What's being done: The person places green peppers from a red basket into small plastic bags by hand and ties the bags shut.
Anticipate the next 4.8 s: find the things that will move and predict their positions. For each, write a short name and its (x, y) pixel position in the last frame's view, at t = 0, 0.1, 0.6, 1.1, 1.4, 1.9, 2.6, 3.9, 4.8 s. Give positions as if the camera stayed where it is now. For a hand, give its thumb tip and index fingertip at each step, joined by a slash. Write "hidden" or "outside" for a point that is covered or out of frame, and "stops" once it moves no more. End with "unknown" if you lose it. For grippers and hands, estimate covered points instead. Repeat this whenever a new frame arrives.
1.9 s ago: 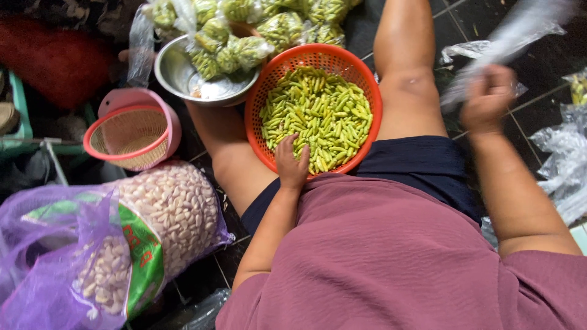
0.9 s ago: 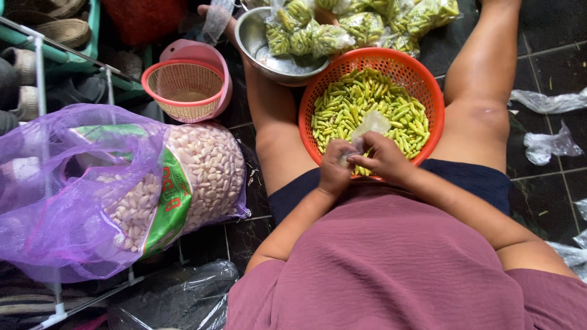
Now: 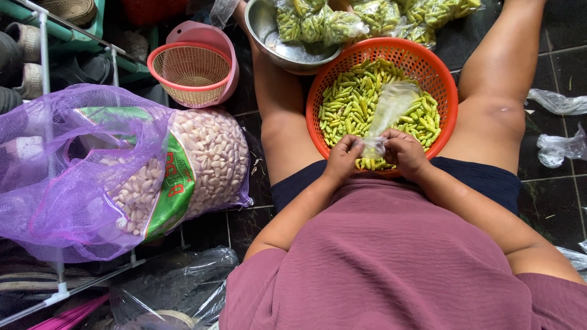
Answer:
small clear plastic bag: (387, 115) (382, 116) (355, 125) (371, 123) (361, 136) (362, 140) (356, 133) (361, 152) (352, 140)
left hand: (362, 144)/(362, 141) (358, 141)/(357, 139) (370, 148)/(368, 142) (368, 150)/(366, 142) (357, 147)/(360, 141) (355, 145)/(357, 142) (367, 148)/(366, 143) (367, 152)/(359, 124) (358, 142)/(338, 116)
right hand: (384, 143)/(379, 141) (375, 144)/(374, 147) (380, 136)/(381, 136) (379, 142)/(377, 143) (369, 149)/(369, 149) (374, 146)/(374, 149) (374, 147)/(367, 145) (372, 147)/(361, 150) (389, 130)/(392, 108)

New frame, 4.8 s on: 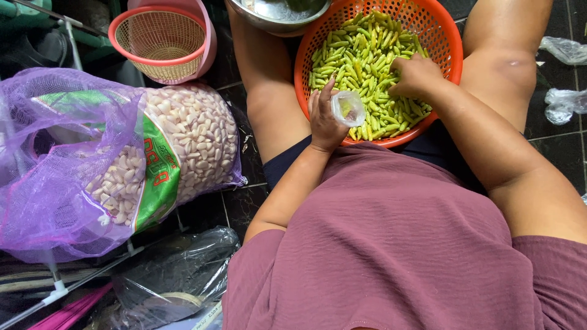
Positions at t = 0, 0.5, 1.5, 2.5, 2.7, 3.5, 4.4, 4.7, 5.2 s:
small clear plastic bag: (348, 109) (349, 81) (344, 85) (341, 89) (341, 88) (337, 87) (338, 89) (339, 88) (343, 92)
handful of green peppers: hidden (387, 52) (343, 87) hidden hidden hidden hidden hidden hidden
left hand: (354, 111)/(331, 82) (360, 94)/(329, 55) (363, 91)/(326, 55) (363, 95)/(327, 59) (363, 94)/(324, 56) (359, 93)/(323, 58) (358, 94)/(320, 59) (359, 94)/(321, 59) (362, 98)/(327, 62)
right hand: (388, 94)/(392, 68) (384, 66)/(377, 49) (373, 57)/(376, 40) (376, 101)/(371, 92) (382, 95)/(374, 88) (378, 93)/(372, 85) (379, 96)/(374, 86) (380, 96)/(375, 87) (379, 62)/(375, 45)

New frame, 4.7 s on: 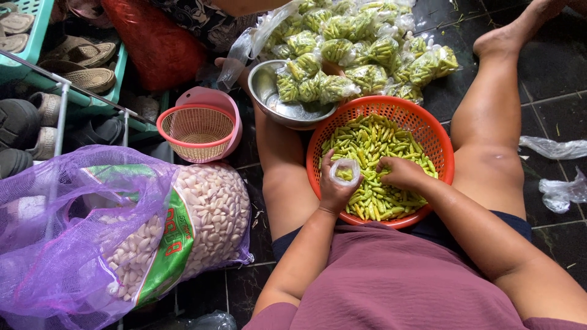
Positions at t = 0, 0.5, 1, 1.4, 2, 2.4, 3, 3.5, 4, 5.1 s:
small clear plastic bag: (345, 172) (348, 175) (347, 179) (346, 177) (348, 176) (350, 178) (350, 180) (348, 172) (352, 182) (366, 166)
left hand: (363, 178)/(329, 149) (366, 181)/(334, 151) (364, 184)/(335, 152) (364, 181)/(327, 151) (365, 182)/(326, 151) (367, 185)/(330, 152) (367, 185)/(330, 154) (364, 182)/(339, 154) (360, 183)/(350, 160) (363, 185)/(354, 180)
right hand: (382, 180)/(377, 172) (378, 153)/(374, 139) (350, 181)/(342, 172) (364, 150)/(358, 144) (373, 198)/(368, 175) (380, 165)/(375, 157) (359, 160)/(354, 156) (354, 164)/(354, 151) (345, 185)/(350, 180) (355, 215)/(337, 211)

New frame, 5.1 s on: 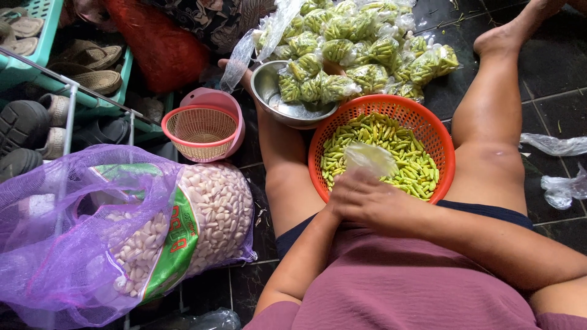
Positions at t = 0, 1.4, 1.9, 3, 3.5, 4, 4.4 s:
small clear plastic bag: (369, 162) (369, 191) (363, 184) (366, 191) (369, 210) (359, 139) (335, 61)
left hand: (366, 182)/(357, 177) (365, 179)/(368, 177) (360, 180)/(363, 178) (368, 182)/(367, 184) (358, 181)/(368, 173) (369, 190)/(341, 161) (362, 186)/(343, 161)
right hand: (358, 210)/(340, 206) (371, 179)/(376, 173) (361, 194)/(369, 188) (369, 186)/(372, 184) (365, 180)/(369, 183) (359, 121)/(363, 126) (381, 110)/(377, 110)

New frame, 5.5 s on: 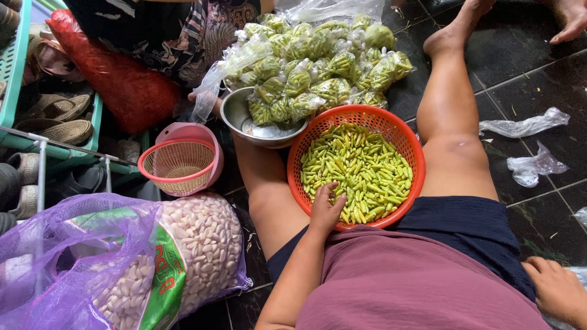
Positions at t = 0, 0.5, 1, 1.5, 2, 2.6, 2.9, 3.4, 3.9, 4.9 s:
small clear plastic bag: hidden hidden (475, 129) (352, 173) (362, 182) (372, 176) (372, 179) (356, 166) (343, 171) (350, 184)
left hand: (344, 195)/(339, 184) (345, 195)/(340, 183) (344, 195)/(341, 183) (346, 204)/(339, 183) (334, 194)/(337, 187) (335, 194)/(340, 188) (335, 196)/(341, 193) (315, 189)/(315, 187) (355, 205)/(346, 199) (337, 195)/(342, 196)
right hand: (454, 77)/(490, 55) (445, 4)/outside (429, 150)/(447, 134) (357, 191)/(366, 179) (377, 173)/(382, 160) (398, 151)/(403, 152) (404, 146)/(404, 145) (413, 139)/(418, 137) (347, 209)/(348, 202) (353, 210)/(349, 199)

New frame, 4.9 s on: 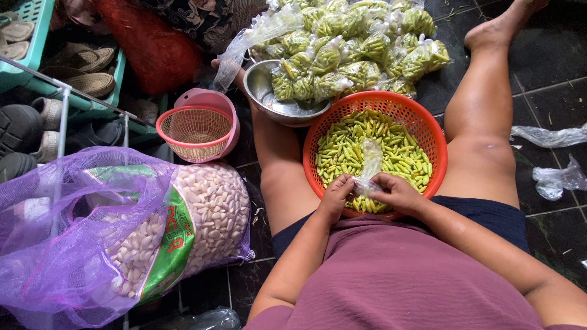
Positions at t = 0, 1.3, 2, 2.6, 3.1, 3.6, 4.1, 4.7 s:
small clear plastic bag: (369, 170) (357, 164) (363, 177) (356, 192) (348, 182) stops
left hand: (353, 180)/(357, 181) (348, 177)/(346, 174) (375, 200)/(355, 164) (363, 190)/(358, 171) (353, 180)/(342, 173) stops
right hand: (368, 196)/(366, 185) (359, 190)/(354, 187) (370, 189)/(368, 189) (361, 204)/(355, 200) (372, 202)/(381, 172) (351, 197)/(361, 165) (367, 190)/(368, 164) (374, 190)/(369, 168)

